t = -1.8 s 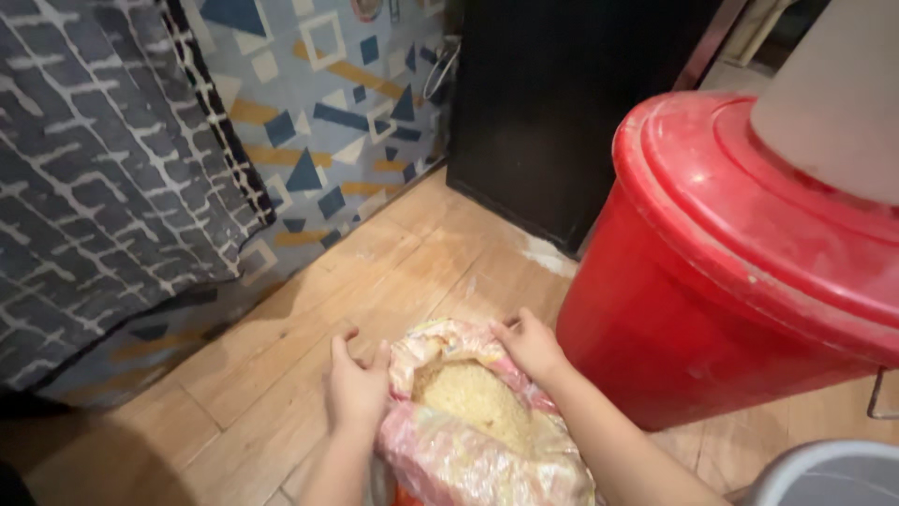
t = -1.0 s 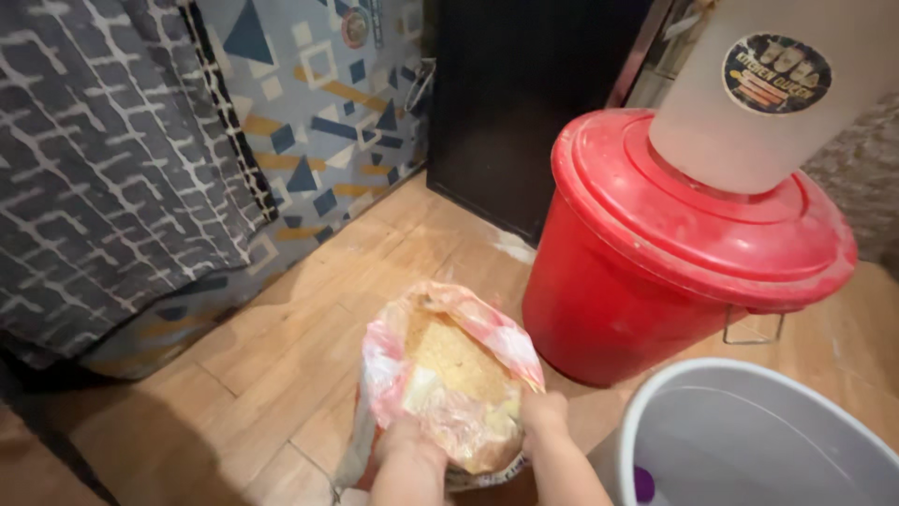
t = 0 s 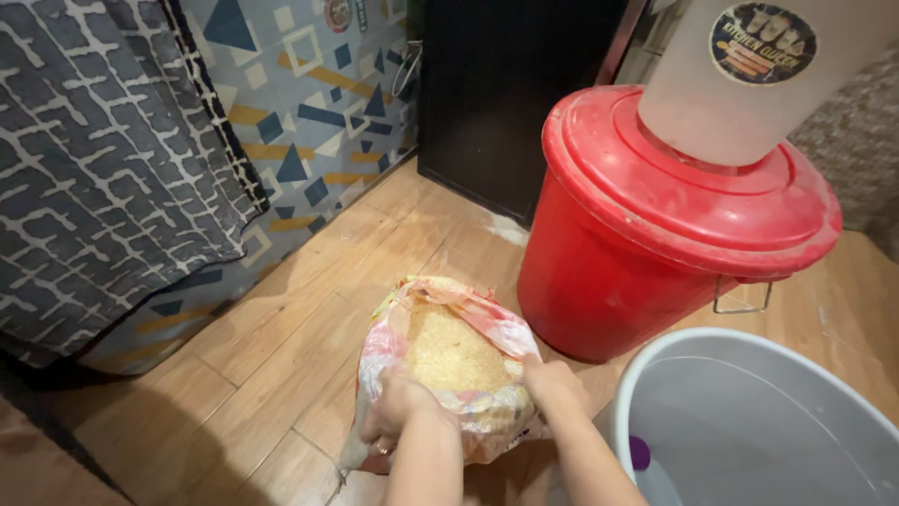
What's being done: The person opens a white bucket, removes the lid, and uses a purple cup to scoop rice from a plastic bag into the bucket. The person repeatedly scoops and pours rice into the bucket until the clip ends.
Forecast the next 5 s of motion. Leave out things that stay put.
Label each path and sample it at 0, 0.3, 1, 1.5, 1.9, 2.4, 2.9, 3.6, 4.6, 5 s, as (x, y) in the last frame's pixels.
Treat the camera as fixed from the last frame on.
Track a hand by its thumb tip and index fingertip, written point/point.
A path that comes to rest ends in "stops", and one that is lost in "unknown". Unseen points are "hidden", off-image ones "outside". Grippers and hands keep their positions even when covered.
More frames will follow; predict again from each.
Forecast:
plastic rice sack: (442, 377) (445, 370) (447, 362) (447, 354) (446, 352) (443, 341) (448, 332) (450, 337) (448, 348) (448, 348)
grey-white plastic bucket: (744, 433) (744, 433) (744, 433) (744, 433) (744, 433) (744, 433) (744, 433) (744, 433) (706, 395) (698, 388)
purple plastic cup: (639, 453) (639, 453) (639, 453) (639, 453) (639, 453) (639, 453) (639, 453) (639, 453) (639, 453) (595, 417)
left hand: (393, 377)/(378, 423) (418, 382)/(413, 399) (391, 384)/(416, 364) (402, 325)/(363, 338) (384, 330)/(381, 345) (362, 312)/(349, 315) (399, 280)/(396, 280) (414, 265)/(399, 242) (564, 371)/(570, 313) (564, 372)/(573, 310)
right hand: (521, 363)/(538, 377) (513, 390)/(516, 384) (514, 395)/(499, 381) (542, 332)/(548, 322) (499, 317)/(509, 318) (508, 299)/(507, 298) (458, 261)/(465, 274) (522, 280)/(521, 276) (632, 346)/(629, 326) (620, 431)/(598, 406)

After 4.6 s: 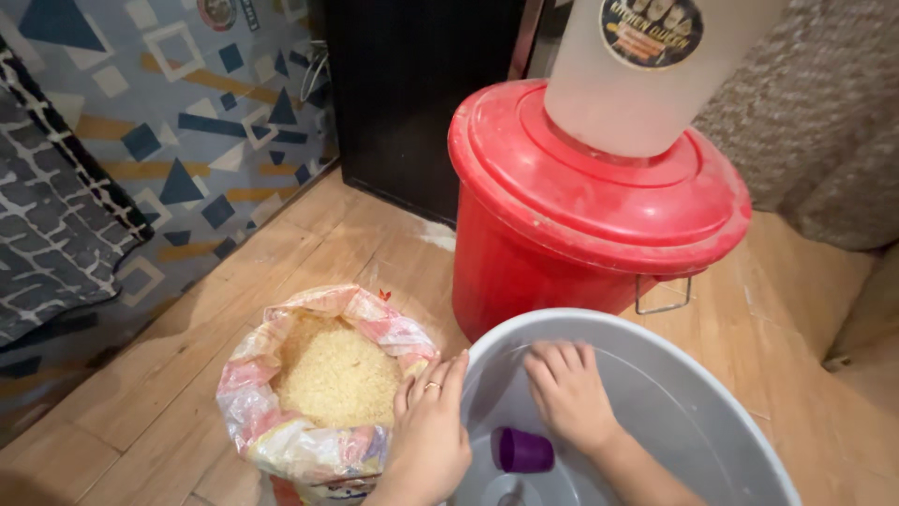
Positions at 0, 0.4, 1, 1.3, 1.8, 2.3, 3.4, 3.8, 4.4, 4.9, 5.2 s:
grey-white plastic bucket: (611, 429) (597, 425) (597, 425) (597, 425) (597, 425) (597, 425) (651, 495) outside outside outside outside
purple plastic cup: (524, 451) (520, 453) (520, 467) (532, 460) (557, 385) (342, 376) stops
left hand: (456, 421)/(458, 353) (456, 422)/(462, 349) (454, 426)/(461, 351) (453, 424)/(457, 354) (393, 370)/(374, 328) (302, 359)/(280, 323) (492, 461)/(461, 418) (629, 409)/(599, 414) (805, 262)/(770, 295) (743, 274)/(736, 270) (751, 296)/(724, 316)
right hand: (533, 381)/(527, 358) (548, 465)/(525, 438) (514, 494)/(536, 446) (521, 480)/(545, 428) (547, 387)/(572, 355) (333, 399)/(341, 337) outside/(787, 501) outside outside outside outside

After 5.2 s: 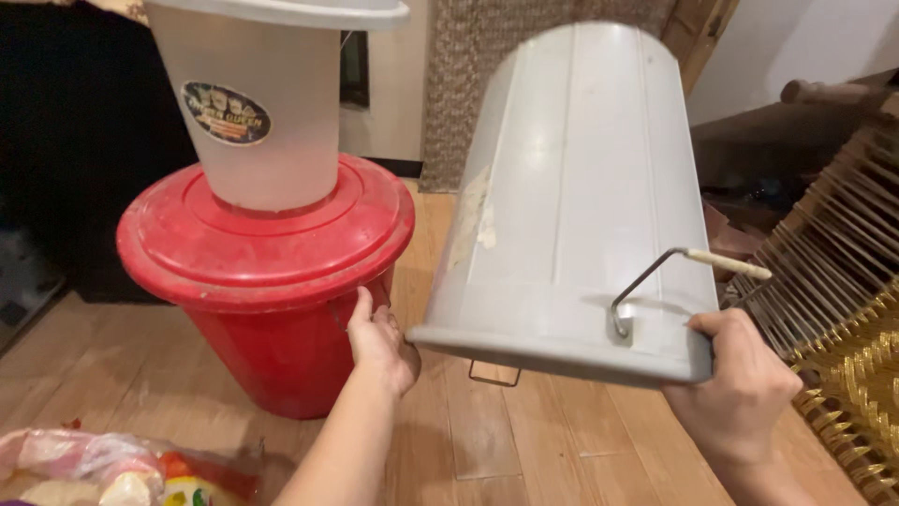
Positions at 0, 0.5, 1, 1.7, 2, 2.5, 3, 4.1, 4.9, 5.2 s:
grey-white plastic bucket: (576, 218) (511, 394) (418, 451) (388, 470) (334, 425) stops
purple plastic cup: (14, 503) (14, 503) (14, 503) (14, 503) (14, 503) (14, 503) outside outside outside (89, 444)
left hand: (362, 282)/(388, 298) (347, 446)/(360, 405) (259, 478)/(283, 434) outside/(239, 468) (153, 484)/(123, 449) outside outside outside outside outside
right hand: (671, 332)/(698, 324) (638, 371)/(638, 349) (536, 410)/(537, 405) (504, 414)/(525, 397) (426, 411)/(440, 369) outside/(55, 496) outside outside outside outside/(41, 418)

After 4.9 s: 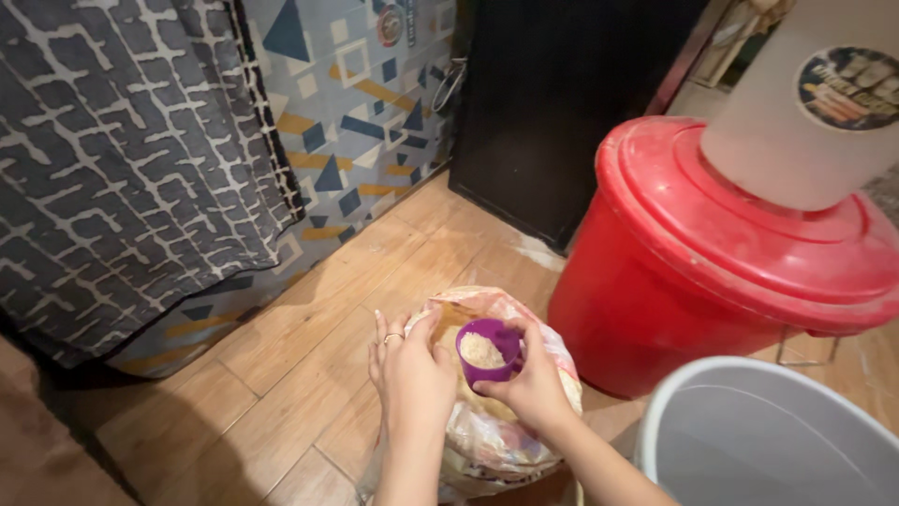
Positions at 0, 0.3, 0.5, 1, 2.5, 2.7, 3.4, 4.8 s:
purple plastic cup: (489, 353) (587, 351) (700, 390) (728, 484) (671, 388) (549, 367) (473, 373) (522, 362)
left hand: (437, 347)/(433, 313) (486, 353)/(481, 320) (536, 383)/(539, 340) (551, 410)/(564, 359) (540, 381)/(537, 331) (483, 359)/(468, 307) (438, 351)/(424, 303) (472, 336)/(465, 294)
right hand: (474, 389)/(501, 328) (574, 393)/(610, 323) (689, 433)/(734, 363) (726, 501)/(751, 452) (680, 393)/(687, 359) (546, 360)/(556, 338) (462, 397)/(488, 352) (513, 407)/(547, 371)

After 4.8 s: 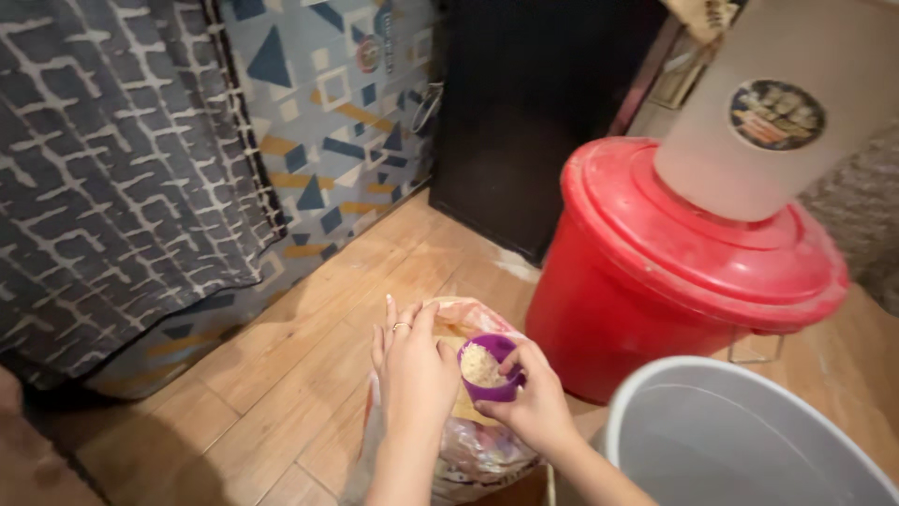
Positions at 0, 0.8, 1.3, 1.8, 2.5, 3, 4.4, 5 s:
purple plastic cup: (490, 368) (666, 479) (629, 501) (637, 496) (698, 441) (528, 359) (438, 373) (438, 381)
left hand: (438, 342)/(431, 304) (637, 437)/(634, 384) (617, 444)/(613, 387) (612, 429)/(610, 374) (605, 418)/(596, 359) (503, 359)/(501, 344) (401, 366)/(401, 342) (396, 361)/(396, 336)
right hand: (480, 408)/(509, 373) (658, 502)/(674, 451) outside/(634, 481) outside/(644, 478) (692, 468)/(689, 409) (543, 369)/(535, 327) (429, 400)/(432, 358) (442, 383)/(440, 368)

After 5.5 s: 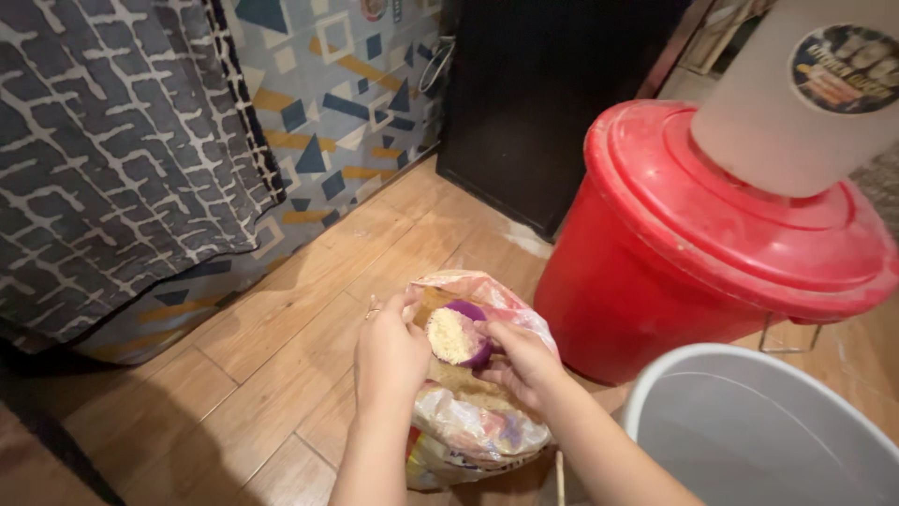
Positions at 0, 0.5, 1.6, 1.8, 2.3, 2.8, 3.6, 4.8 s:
purple plastic cup: (459, 335) (610, 334) (670, 488) (657, 492) (658, 474) (689, 451) (483, 337) (464, 373)
left hand: (406, 325)/(413, 296) (519, 322)/(514, 288) (632, 460)/(642, 407) (625, 460)/(637, 405) (609, 442)/(624, 387) (543, 393)/(554, 334) (438, 349)/(429, 296) (422, 352)/(412, 292)
right hand: (487, 323)/(476, 324) (654, 327)/(618, 326) (666, 473)/(678, 473) (643, 484)/(674, 474) (638, 491)/(663, 461) (699, 433)/(717, 448) (481, 382)/(479, 326) (450, 379)/(472, 366)

